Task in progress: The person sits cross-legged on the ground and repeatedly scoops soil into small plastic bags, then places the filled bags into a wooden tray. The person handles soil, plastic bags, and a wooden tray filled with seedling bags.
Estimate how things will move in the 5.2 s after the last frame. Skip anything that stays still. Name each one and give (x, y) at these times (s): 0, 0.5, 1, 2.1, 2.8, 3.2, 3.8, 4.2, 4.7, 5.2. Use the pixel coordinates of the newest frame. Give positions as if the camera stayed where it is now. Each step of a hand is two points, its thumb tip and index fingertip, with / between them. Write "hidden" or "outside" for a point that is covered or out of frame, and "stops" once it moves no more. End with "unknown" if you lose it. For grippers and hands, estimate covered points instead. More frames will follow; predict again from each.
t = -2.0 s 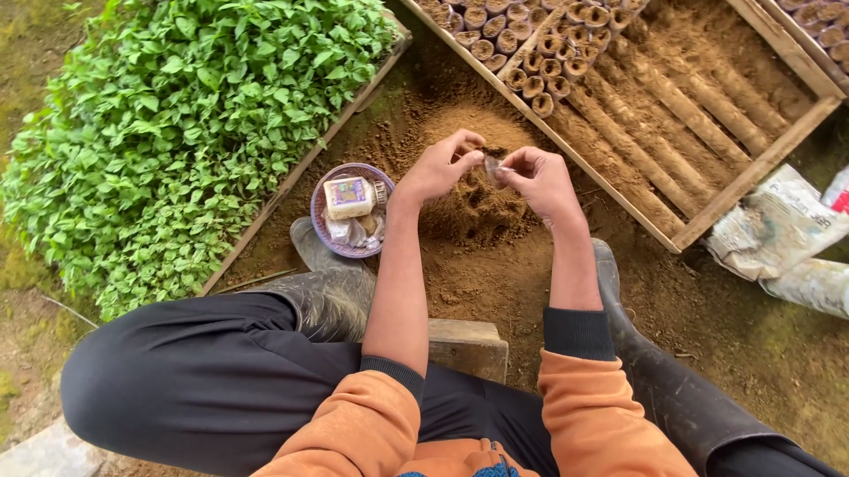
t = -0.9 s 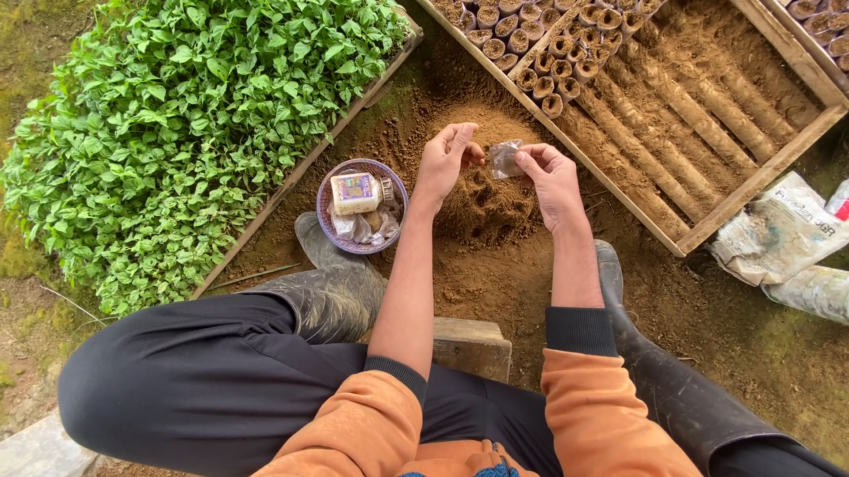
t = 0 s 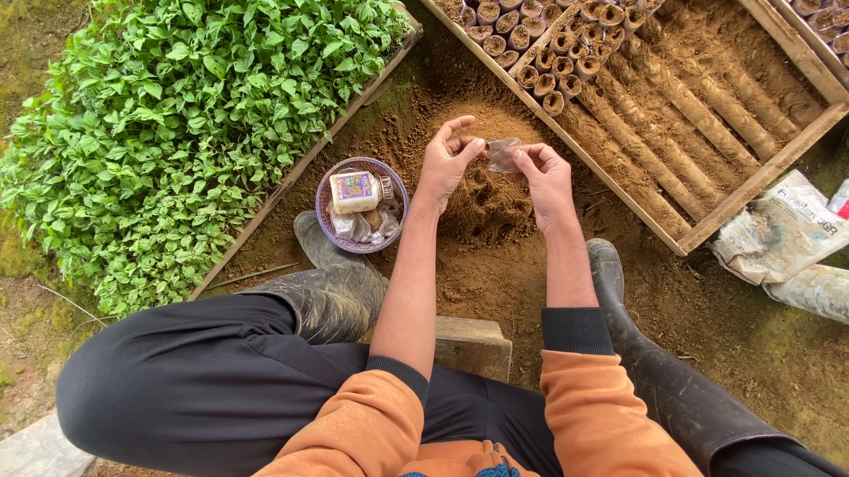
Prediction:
small clear plastic seedling bag: (503, 155) (504, 153) (499, 155) (494, 157) (485, 165) (447, 137) (462, 172) (482, 178) (482, 177) (477, 173)
left hand: (483, 142)/(472, 117) (493, 146)/(477, 125) (496, 157)/(479, 123) (490, 159)/(475, 123) (477, 146)/(475, 128) (437, 115)/(426, 89) (459, 184)/(454, 185) (478, 203)/(478, 193) stops
right hand: (515, 150)/(517, 154) (517, 146)/(518, 150) (508, 153)/(510, 156) (504, 158)/(505, 161) (483, 172)/(489, 158) (486, 156)/(516, 123) (473, 167)/(473, 160) (490, 169)/(488, 161) (499, 180)/(479, 150) (498, 194)/(497, 164)

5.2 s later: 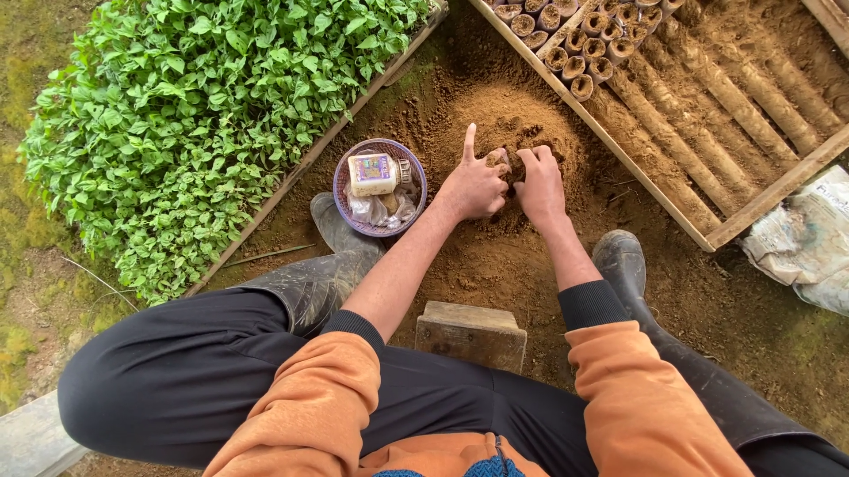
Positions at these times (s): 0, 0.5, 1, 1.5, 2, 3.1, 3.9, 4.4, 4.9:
right hand: (520, 185)/(521, 153) (516, 175)/(498, 135) (514, 188)/(506, 143) (513, 174)/(502, 148) (528, 180)/(541, 140) (525, 167)/(514, 124) (513, 174)/(497, 131) (532, 182)/(539, 140) (513, 173)/(510, 151)

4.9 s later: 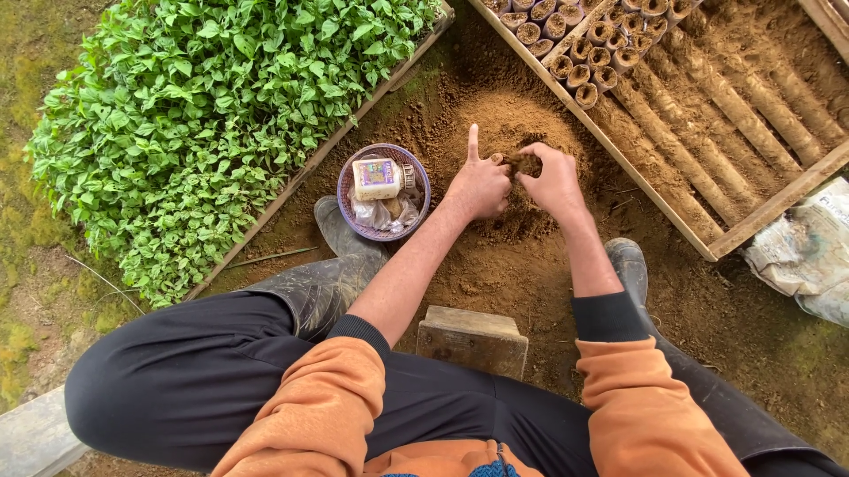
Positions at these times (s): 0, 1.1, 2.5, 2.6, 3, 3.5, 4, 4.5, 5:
small clear plastic seedling bag: (504, 167) (503, 165) (491, 169) (490, 171) (505, 172) (493, 159) (490, 158) (484, 156) (473, 159)
left hand: (495, 193)/(496, 186) (496, 193)/(496, 186) (497, 201)/(500, 185) (495, 201)/(498, 183) (500, 168)/(513, 171) (469, 135)/(500, 146) (475, 136)/(497, 154) (471, 137)/(490, 145) (464, 139)/(478, 147)
right hand: (520, 178)/(517, 157) (522, 174)/(517, 145) (517, 191)/(487, 149) (515, 184)/(485, 143) (511, 178)/(506, 152) (500, 165)/(497, 143) (521, 153)/(490, 140) (530, 153)/(514, 124) (514, 173)/(508, 164)

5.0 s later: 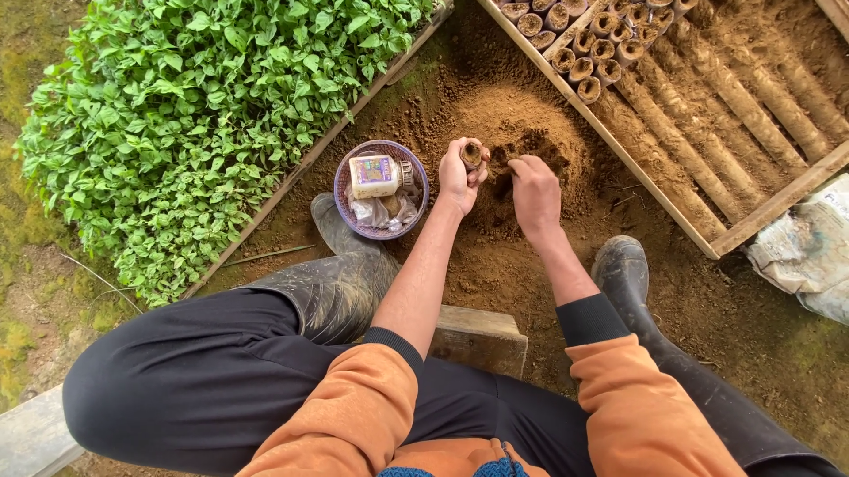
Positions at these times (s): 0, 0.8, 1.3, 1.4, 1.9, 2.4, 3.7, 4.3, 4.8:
small clear plastic seedling bag: (472, 156) (499, 155) (498, 156) (496, 157) (499, 158) (500, 157) (477, 148) (499, 151) (508, 153)
left hand: (463, 136)/(478, 144) (495, 137)/(507, 143) (491, 137)/(508, 141) (490, 136)/(510, 141) (499, 138)/(504, 157) (502, 138)/(510, 154) (468, 133)/(485, 139) (493, 135)/(501, 142) (502, 135)/(518, 139)
right hand: (515, 170)/(508, 161) (497, 169)/(504, 139) (500, 171)/(490, 156) (522, 160)/(502, 148) (510, 164)/(511, 158) (511, 168)/(514, 162) (493, 190)/(496, 159) (502, 155)/(502, 137) (502, 166)/(512, 135)

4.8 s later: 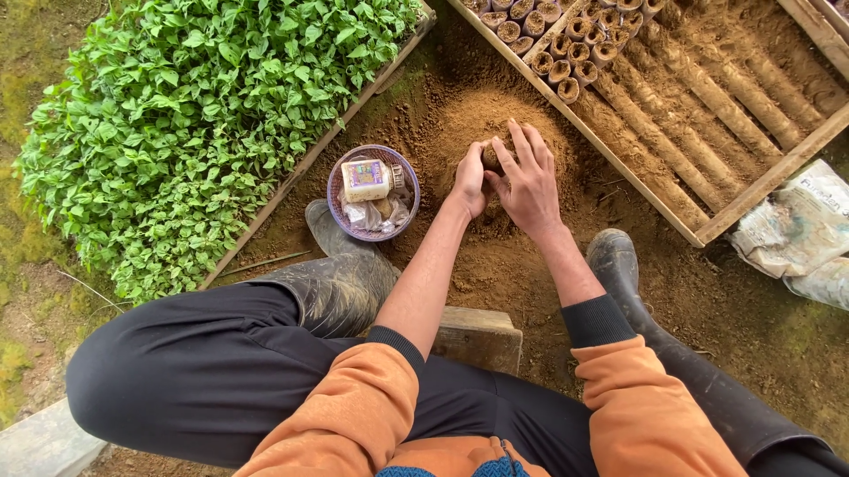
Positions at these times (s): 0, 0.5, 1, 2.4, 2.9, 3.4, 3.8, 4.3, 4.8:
small clear plastic seedling bag: (491, 156) (494, 156) (494, 154) (488, 151) (495, 166) (513, 173) (529, 180) (611, 119) outside
left hand: (485, 140)/(501, 142) (483, 142)/(499, 141) (481, 137)/(499, 137) (479, 135)/(495, 136) (482, 137)/(510, 156) (509, 140)/(520, 176) (499, 192)/(489, 170) (474, 211)/(440, 189) (472, 216)/(436, 196)
right hand: (485, 168)/(493, 139) (491, 170)/(484, 160) (488, 171)/(480, 153) (487, 167)/(488, 147) (492, 180)/(493, 146) (502, 185)/(509, 173) (525, 192)/(530, 181) (595, 137)/(596, 132) outside

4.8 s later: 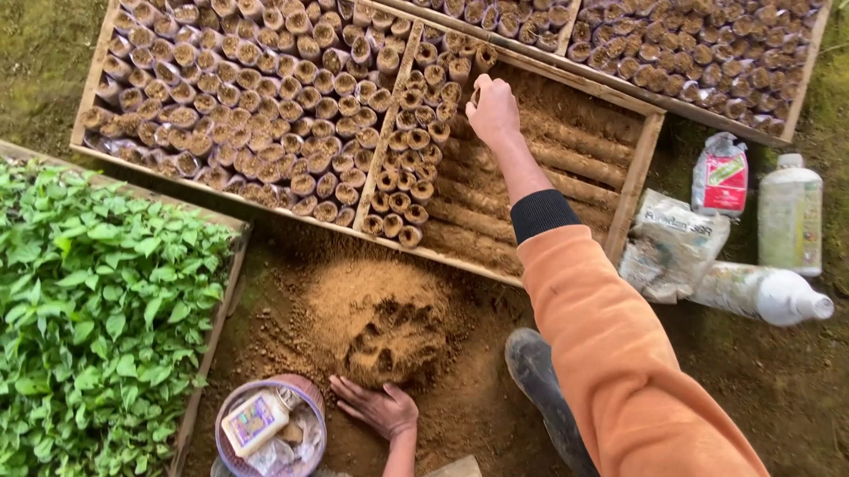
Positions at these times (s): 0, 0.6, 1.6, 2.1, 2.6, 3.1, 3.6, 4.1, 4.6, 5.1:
small clear plastic seedling bag: (476, 98) (480, 85) (440, 113) hidden hidden hidden hidden hidden hidden hidden
small clear plastic seedling bag: hidden hidden hidden hidden hidden hidden hidden (307, 416) (322, 405) (323, 383)
bundle of clear plastic bags: (267, 457) (267, 457) (267, 457) (267, 457) (285, 475) outside (282, 462) (291, 459) (304, 438) (291, 431)
left hand: (383, 382)/(339, 378) (389, 380)/(348, 373) (380, 377)/(339, 376) (396, 363)/(395, 352) (265, 413)/(288, 408) (260, 446)/(275, 438) (281, 430)/(287, 421) (287, 435)/(286, 418) (309, 422)/(306, 417) (295, 420)/(283, 424)
right hand: (474, 105)/(479, 91) (474, 95)/(486, 68) (402, 306)/(403, 286) (413, 361)/(391, 353) (332, 417)/(324, 414) (328, 386)/(327, 386) (328, 423)/(328, 414) (315, 409)/(311, 404) (327, 396)/(318, 398) (332, 368)/(316, 364)

